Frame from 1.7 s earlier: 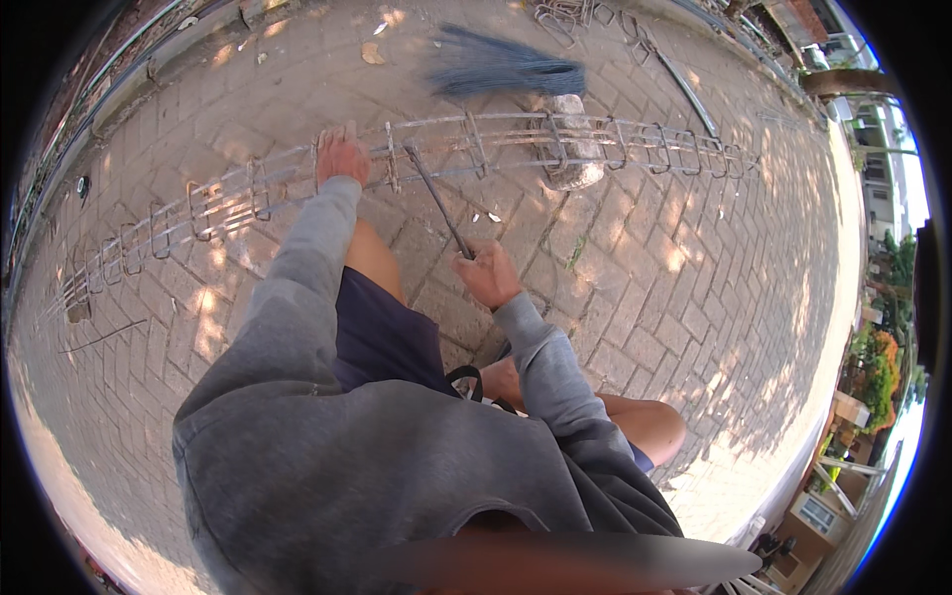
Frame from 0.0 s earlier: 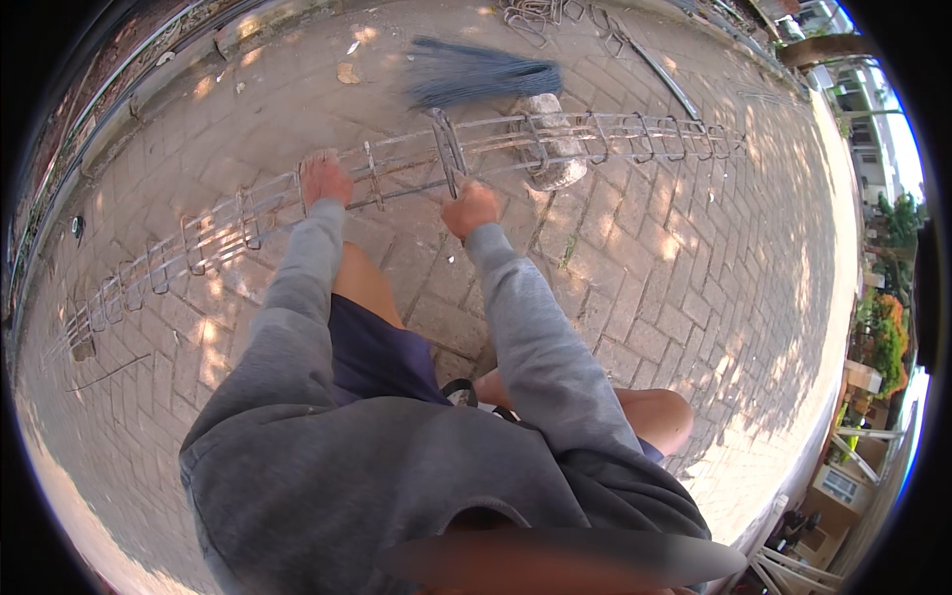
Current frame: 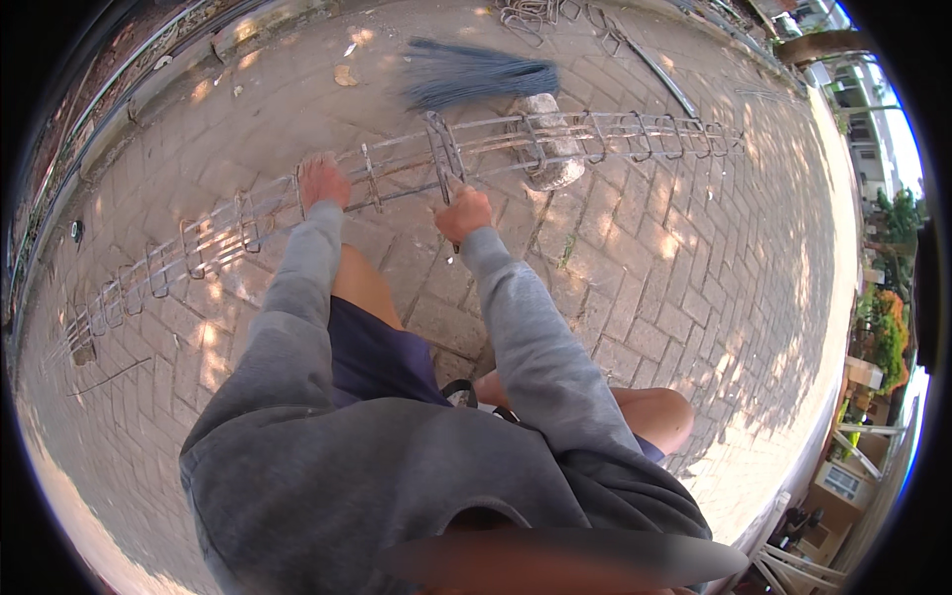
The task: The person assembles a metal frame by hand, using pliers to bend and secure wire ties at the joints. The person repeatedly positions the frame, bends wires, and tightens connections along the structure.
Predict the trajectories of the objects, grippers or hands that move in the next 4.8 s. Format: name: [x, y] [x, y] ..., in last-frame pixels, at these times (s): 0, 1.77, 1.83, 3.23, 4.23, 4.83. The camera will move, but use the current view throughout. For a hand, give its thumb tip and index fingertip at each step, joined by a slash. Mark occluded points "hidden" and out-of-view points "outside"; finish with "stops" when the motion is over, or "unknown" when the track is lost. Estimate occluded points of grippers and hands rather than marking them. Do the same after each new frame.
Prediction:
long-handled steel pliers: [442, 161] [460, 256] [474, 244] [502, 167] [451, 176] [439, 194]
right hand: [437, 201]/[453, 173] [475, 301]/[480, 301] [473, 299]/[479, 298] [497, 202]/[501, 209] [456, 213]/[467, 221] [448, 252]/[450, 237]

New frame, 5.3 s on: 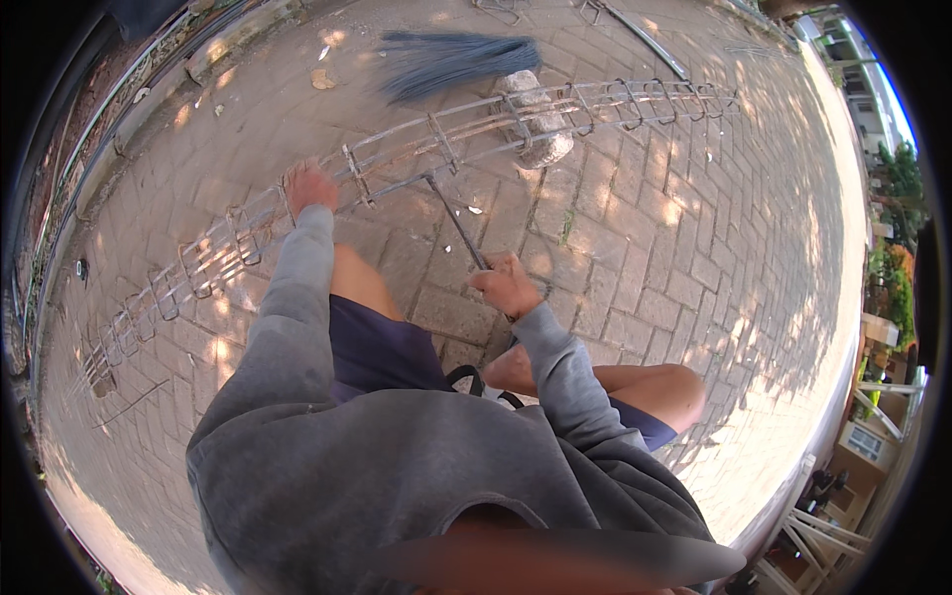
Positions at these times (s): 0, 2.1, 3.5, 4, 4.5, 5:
long-handled steel pliers: [460, 228] [539, 209] [512, 257] stops
left hand: [320, 174]/[314, 161] [315, 179]/[309, 167] [367, 213]/[345, 143] [382, 204]/[367, 139] [412, 213]/[407, 151] [403, 279]/[409, 273]
right hand: [476, 281]/[477, 269] [548, 258]/[553, 257] [542, 266]/[559, 255] [566, 262]/[565, 259] [520, 281]/[513, 276] [500, 253]/[527, 240]

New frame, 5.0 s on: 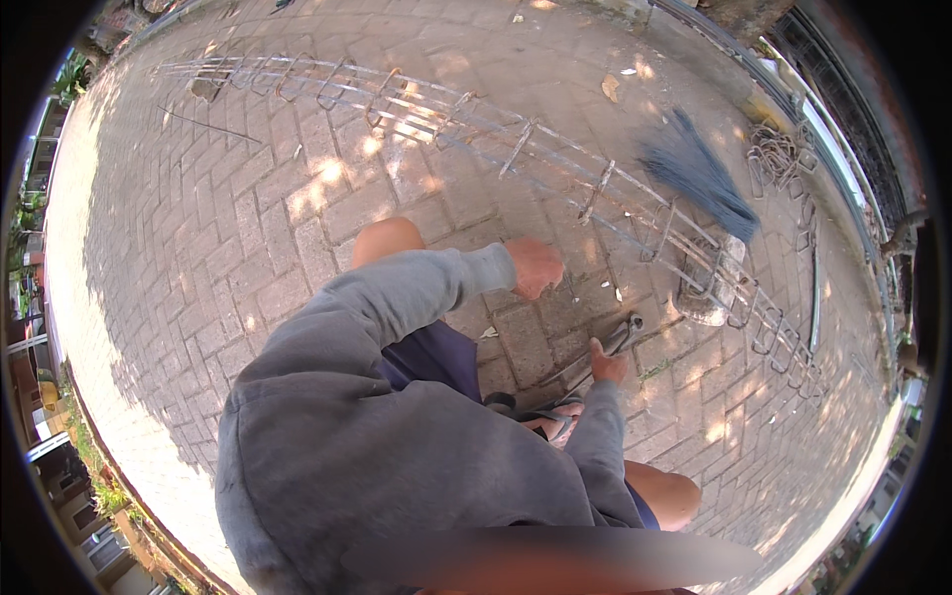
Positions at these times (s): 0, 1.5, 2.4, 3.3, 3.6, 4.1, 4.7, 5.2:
long-handled steel pliers: [592, 354] hidden [507, 277] [531, 301] stops
thin piece of tie wire: hidden [479, 245] [490, 248] [500, 214] [499, 217] [494, 223] [491, 214] [481, 215]
left hand: [534, 286]/[541, 287] [466, 251]/[441, 242] [455, 155]/[498, 105] [452, 142]/[487, 89] [482, 166]/[533, 112] [520, 181]/[564, 131] [531, 188]/[581, 132] [584, 215]/[633, 160]
right hand: [595, 338]/[618, 349] [486, 251]/[474, 247] [497, 251]/[500, 240] [498, 218]/[498, 203] [496, 222]/[498, 208] [490, 228]/[491, 211] [490, 221]/[491, 208] [476, 220]/[476, 207]

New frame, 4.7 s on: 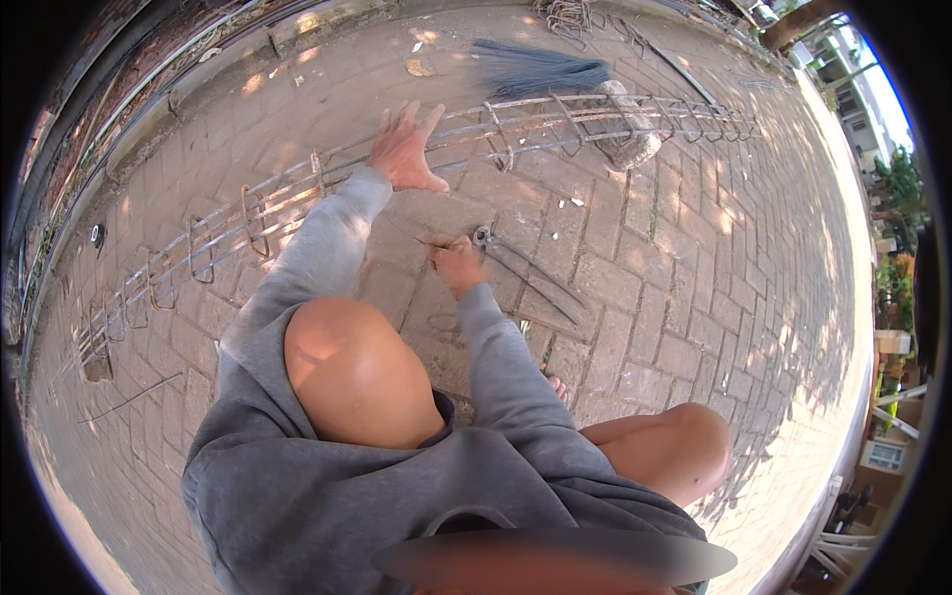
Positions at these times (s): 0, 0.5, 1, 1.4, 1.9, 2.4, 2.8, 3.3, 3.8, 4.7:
thin piece of tie wire: [425, 242] [424, 248] [437, 244] [440, 244] [414, 232] [364, 212] [339, 209] [316, 205] [335, 204] [334, 216]
left hand: [440, 186]/[438, 106] [498, 168]/[491, 96] [502, 169]/[493, 104] [504, 166]/[495, 100] [312, 213]/[296, 196] [323, 227]/[309, 219] [317, 208]/[312, 199] [316, 194]/[316, 194] [345, 194]/[338, 182] [354, 221]/[355, 211]
right hand: [430, 248]/[420, 238] [419, 257]/[408, 248] [433, 254]/[421, 246] [444, 250]/[433, 241] [426, 238]/[416, 228] [391, 218]/[379, 211] [361, 211]/[358, 218] [345, 207]/[354, 228] [342, 207]/[361, 227] [349, 212]/[365, 232]

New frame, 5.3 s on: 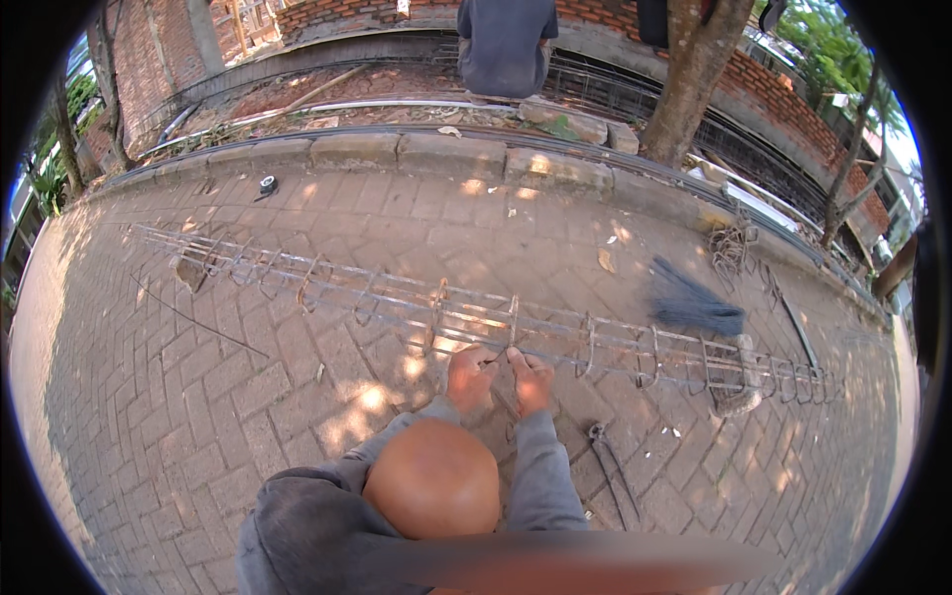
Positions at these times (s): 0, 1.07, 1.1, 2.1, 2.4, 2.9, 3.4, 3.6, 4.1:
long-handled steel pliers: [613, 473] [613, 473] [613, 473] [613, 473] [613, 473] [615, 475] [625, 485] [625, 463] [561, 372]
long rebar cage frame: [513, 323] [513, 323] [513, 323] [513, 323] [513, 323] [516, 328] [527, 335] stops
thin piece of tie wire: [501, 354] [508, 361] [509, 361] [523, 355] [532, 398] stops
left hand: [497, 367]/[496, 357] [506, 366]/[502, 358] [507, 366]/[504, 358] [514, 352]/[511, 349] [509, 339]/[507, 322] [500, 317]/[530, 298] [507, 302]/[524, 297] [511, 305]/[526, 301] [517, 303]/[531, 298]
right hand: [511, 351]/[510, 367] [528, 361]/[534, 363] [528, 363]/[533, 365] [532, 368]/[533, 361] [574, 402]/[577, 404] [614, 512]/[631, 479] [623, 505]/[623, 514] [630, 487]/[626, 486] [619, 402]/[591, 370]

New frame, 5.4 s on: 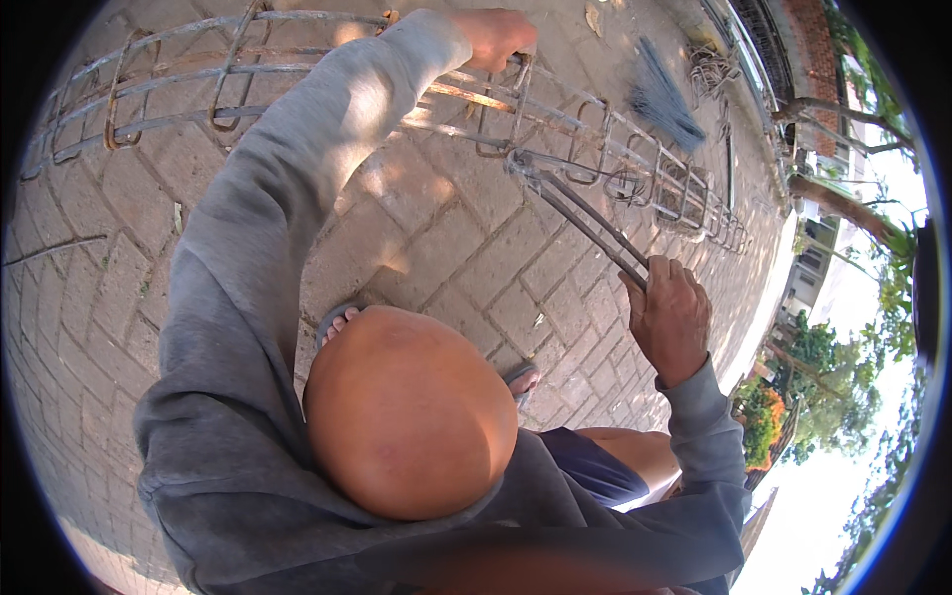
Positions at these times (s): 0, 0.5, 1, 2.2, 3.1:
long-handled steel pliers: [583, 217] [584, 202] [571, 233] [538, 258] [539, 263]
long rebar cage frame: [509, 104] [506, 111] [511, 104] [492, 100] [485, 95]
left hand: [490, 51]/[506, 46] [484, 54]/[503, 50] [486, 51]/[502, 47] [475, 41]/[489, 37] [468, 39]/[493, 32]
right hand: [631, 273]/[654, 269] [639, 245]/[660, 246] [605, 313]/[622, 289] [557, 348]/[570, 334] [557, 345]/[539, 340]

